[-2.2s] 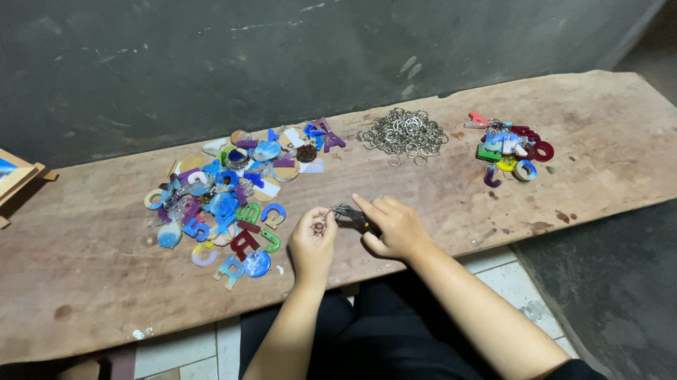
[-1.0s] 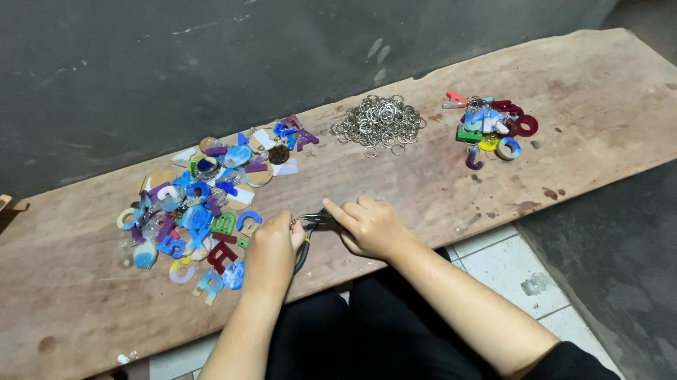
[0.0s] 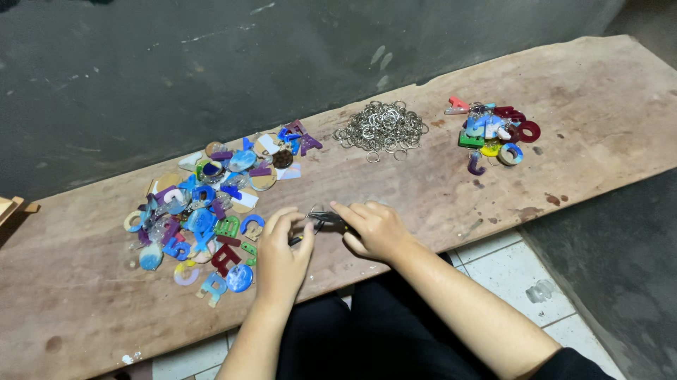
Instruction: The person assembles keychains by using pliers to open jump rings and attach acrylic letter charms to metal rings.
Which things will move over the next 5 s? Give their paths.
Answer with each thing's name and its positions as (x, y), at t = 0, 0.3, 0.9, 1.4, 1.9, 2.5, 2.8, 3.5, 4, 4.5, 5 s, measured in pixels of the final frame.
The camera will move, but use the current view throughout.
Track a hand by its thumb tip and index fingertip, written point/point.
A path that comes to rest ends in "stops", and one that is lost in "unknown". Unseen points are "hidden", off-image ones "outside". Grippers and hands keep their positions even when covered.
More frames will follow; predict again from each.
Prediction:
black and yellow pliers: (334, 221) (335, 220) (336, 219) (336, 218) (337, 218) (337, 221) (337, 221) (341, 217) stops
black and yellow pliers: (301, 239) (301, 239) (301, 239) (301, 239) (301, 239) (301, 239) (301, 239) (301, 239) (308, 240) (268, 229) (274, 238)
metal key ring with short chain: (306, 220) (305, 219) (302, 221) (301, 227) (306, 219) (306, 219) (307, 220) (318, 215) stops
left hand: (310, 226)/(304, 218) (312, 223)/(302, 213) (303, 222)/(305, 217) (291, 217)/(294, 211) (305, 222)/(304, 217) (304, 219)/(305, 216) (308, 221)/(307, 218) (314, 255)/(298, 248) (309, 249)/(299, 248) (279, 231)/(269, 236) (284, 239)/(280, 248)

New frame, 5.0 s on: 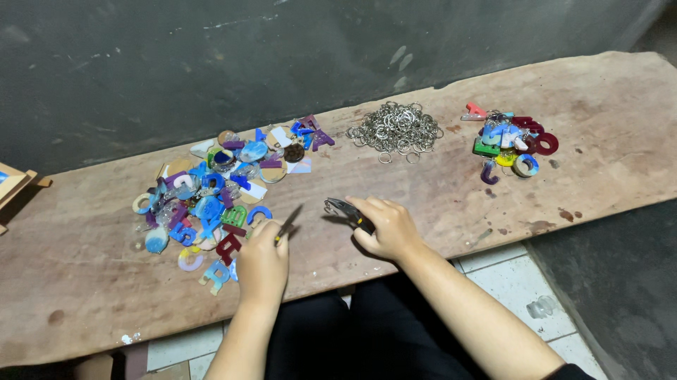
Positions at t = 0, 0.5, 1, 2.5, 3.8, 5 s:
black and yellow pliers: (282, 230) (301, 218) (300, 218) (286, 212) (283, 212) (289, 214)
metal key ring with short chain: (329, 209) (325, 210) (321, 212) (316, 214) stops
left hand: (290, 232)/(286, 241) (286, 231)/(291, 231) (284, 229)/(285, 238) (312, 217)/(309, 214) (311, 216)/(308, 220) (315, 223)/(313, 220)

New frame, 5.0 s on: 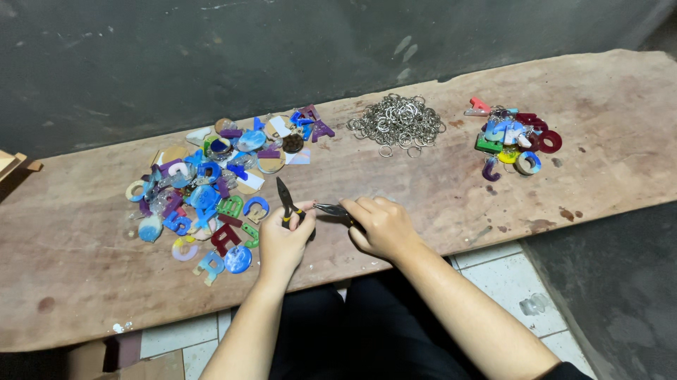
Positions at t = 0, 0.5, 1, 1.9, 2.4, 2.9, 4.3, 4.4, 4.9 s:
black and yellow pliers: (289, 206) (284, 204) (281, 206) (282, 207) (278, 205) (299, 215) stops
left hand: (315, 215)/(312, 212) (310, 206)/(292, 231) (308, 198)/(290, 218) (311, 207)/(293, 229) (311, 208)/(291, 228) (308, 213)/(296, 234) (282, 233)/(286, 235) (282, 230)/(287, 231) (278, 226)/(282, 229)

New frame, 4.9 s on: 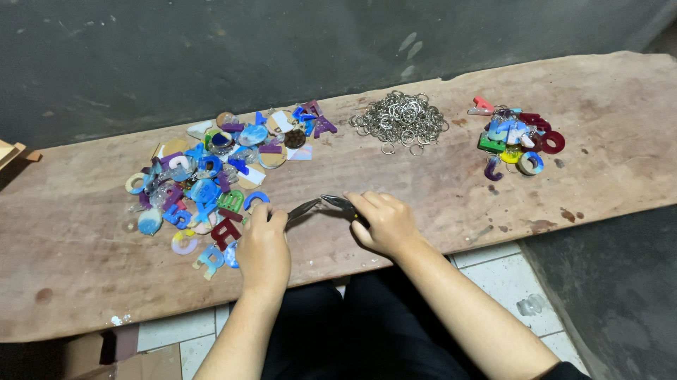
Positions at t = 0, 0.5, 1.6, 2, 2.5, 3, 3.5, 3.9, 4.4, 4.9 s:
black and yellow pliers: (347, 206) (346, 206) (346, 205) (346, 205) (346, 206) (348, 207) (363, 190) (354, 207) (352, 213) (357, 214)
black and yellow pliers: (297, 212) (298, 212) (297, 213) (298, 212) (298, 213) (296, 210) (294, 190) (302, 195) (302, 202) (305, 206)
metal key ring with short chain: (319, 206) (319, 206) (317, 207) (317, 207) (318, 206) (320, 204) (313, 184) (325, 190) (319, 196) (323, 202)
left hand: (278, 222)/(282, 225) (279, 220)/(283, 224) (278, 223)/(281, 228) (280, 223)/(283, 227) (282, 226)/(282, 216) (275, 216)/(279, 218) (273, 191)/(276, 202) (284, 190)/(285, 204) (282, 195)/(286, 211) (287, 201)/(290, 214)
right hand: (355, 217)/(348, 200) (355, 217)/(348, 199) (356, 216)/(349, 200) (356, 217)/(348, 199) (355, 218)/(348, 200) (355, 219)/(348, 199) (362, 215)/(357, 188) (356, 230)/(341, 216) (355, 237)/(338, 223) (367, 240)/(350, 231)

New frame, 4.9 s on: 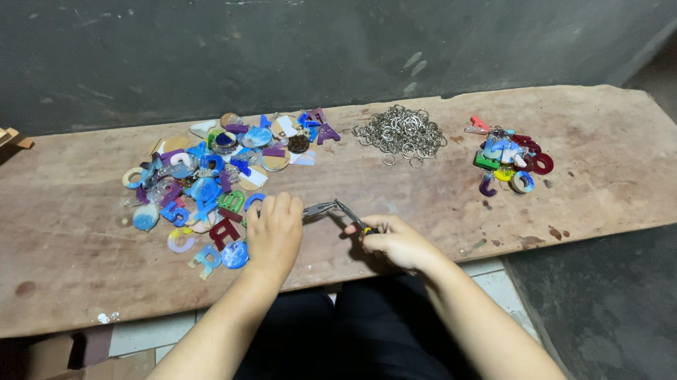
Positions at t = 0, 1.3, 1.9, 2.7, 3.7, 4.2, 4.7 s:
black and yellow pliers: (308, 211) (313, 222) (314, 225) (300, 220) (327, 212) (322, 214) (309, 207)
metal key ring with short chain: (326, 208) (340, 228) (341, 228) (317, 232) (340, 211) stops
left hand: (290, 205)/(292, 218) (299, 211)/(300, 217) (300, 212)/(303, 217) (299, 222)/(300, 220) (347, 238)/(326, 232) (333, 244)/(319, 235) (308, 217)/(314, 215)
right hand: (367, 247)/(350, 238) (375, 251)/(362, 235) (380, 247)/(372, 231) (378, 247)/(359, 225) (371, 248)/(349, 222) (375, 248)/(352, 225) (374, 247)/(357, 224)

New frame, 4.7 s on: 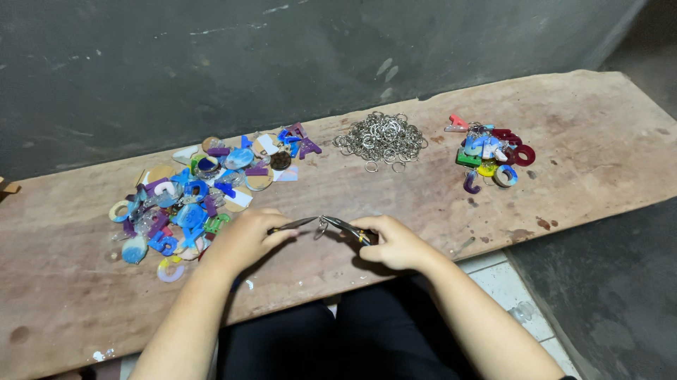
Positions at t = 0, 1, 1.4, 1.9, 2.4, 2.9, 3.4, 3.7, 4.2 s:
black and yellow pliers: (352, 230) (351, 227) (352, 230) (349, 231) (351, 212) (349, 213) (345, 212) (350, 219) (346, 227)
black and yellow pliers: (289, 225) (258, 236) stops
left hand: (291, 234)/(297, 231) (326, 220)/(317, 203) (321, 220)/(311, 208) (314, 217)/(308, 209) (324, 219)/(318, 213) (330, 227)/(322, 221) (327, 231)/(320, 220) (326, 235)/(320, 222) (328, 245)/(321, 230)
right hand: (361, 256)/(343, 235) (355, 251)/(340, 228) (355, 252)/(337, 230) (355, 255)/(336, 236) (330, 220)/(331, 218) (330, 221)/(330, 218) (334, 218)/(333, 219) (327, 234)/(329, 225) (329, 244)/(331, 235)

